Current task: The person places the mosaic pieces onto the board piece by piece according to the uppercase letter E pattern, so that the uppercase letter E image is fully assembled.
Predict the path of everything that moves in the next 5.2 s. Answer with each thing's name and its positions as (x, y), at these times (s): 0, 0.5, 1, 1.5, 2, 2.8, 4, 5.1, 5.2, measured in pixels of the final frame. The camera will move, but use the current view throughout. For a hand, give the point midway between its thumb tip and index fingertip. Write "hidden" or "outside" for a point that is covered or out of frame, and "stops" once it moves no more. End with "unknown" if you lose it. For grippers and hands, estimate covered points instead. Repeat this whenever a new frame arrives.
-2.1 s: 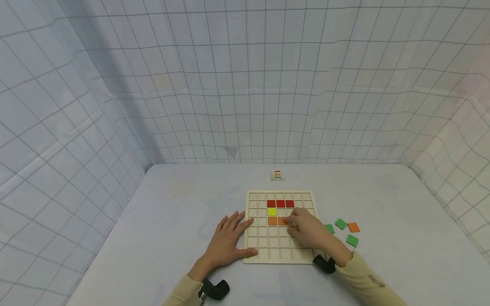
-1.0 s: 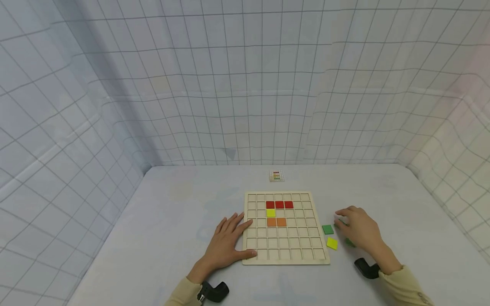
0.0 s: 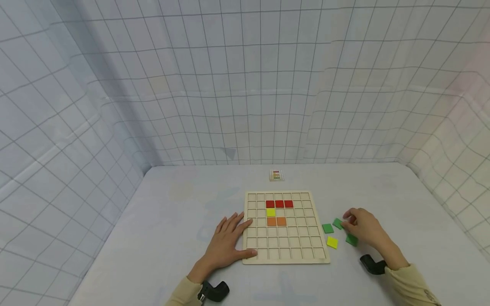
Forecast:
orange square tile: (350, 223) (348, 224) (348, 223) (349, 216) (309, 215) (293, 221) stops
right hand: (335, 222) (338, 226) (340, 226) (338, 218) (300, 218) (285, 219) (287, 224) (323, 241) (323, 241)

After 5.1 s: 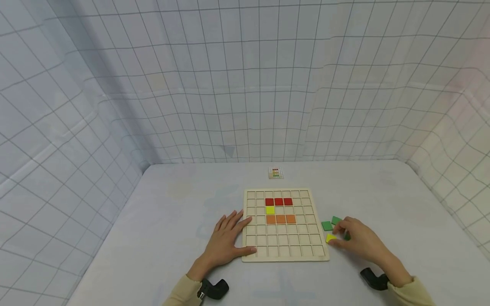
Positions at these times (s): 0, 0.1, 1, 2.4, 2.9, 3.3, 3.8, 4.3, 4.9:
yellow square tile: (331, 239) (331, 239) (332, 239) (273, 232) stops
right hand: (323, 239) (322, 239) (322, 241) (267, 231) (266, 228) (267, 232) (278, 238) (309, 224) (318, 229)

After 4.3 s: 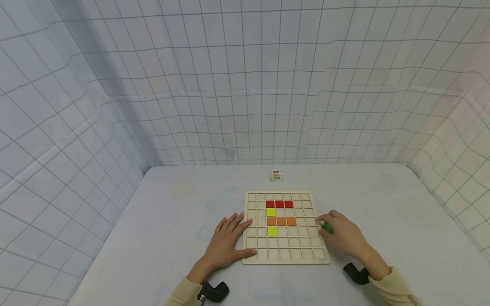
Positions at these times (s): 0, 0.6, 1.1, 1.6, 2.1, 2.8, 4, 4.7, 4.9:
green square tile: (328, 229) (331, 232) (333, 236) (332, 237) (332, 238) (304, 236) (273, 242) stops
right hand: (310, 226) (319, 232) (327, 235) (324, 240) (323, 239) (295, 238) (267, 242) stops

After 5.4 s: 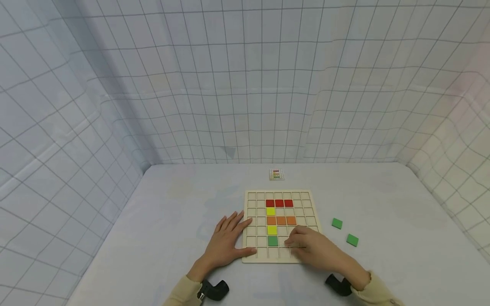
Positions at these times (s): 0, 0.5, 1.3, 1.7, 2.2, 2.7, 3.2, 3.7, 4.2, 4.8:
green square tile: (337, 224) (337, 224) (336, 226) (336, 228) (334, 227) (319, 227) (288, 239) (283, 241) stops
right hand: (281, 246) (318, 221) (325, 227) (326, 229) (324, 230) (310, 229) (282, 238) (277, 241) (281, 245) (325, 235)

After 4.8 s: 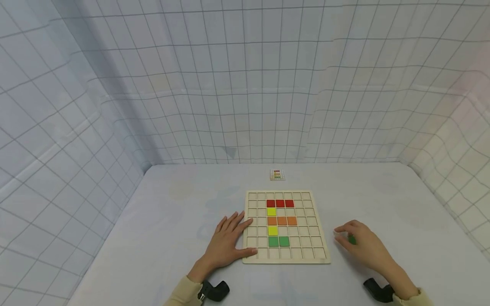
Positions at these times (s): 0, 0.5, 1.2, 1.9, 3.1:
green square tile: (352, 240) (353, 240) (340, 238) (331, 233) (294, 241)
right hand: (326, 236) (338, 238) (327, 238) (318, 234) (287, 240)

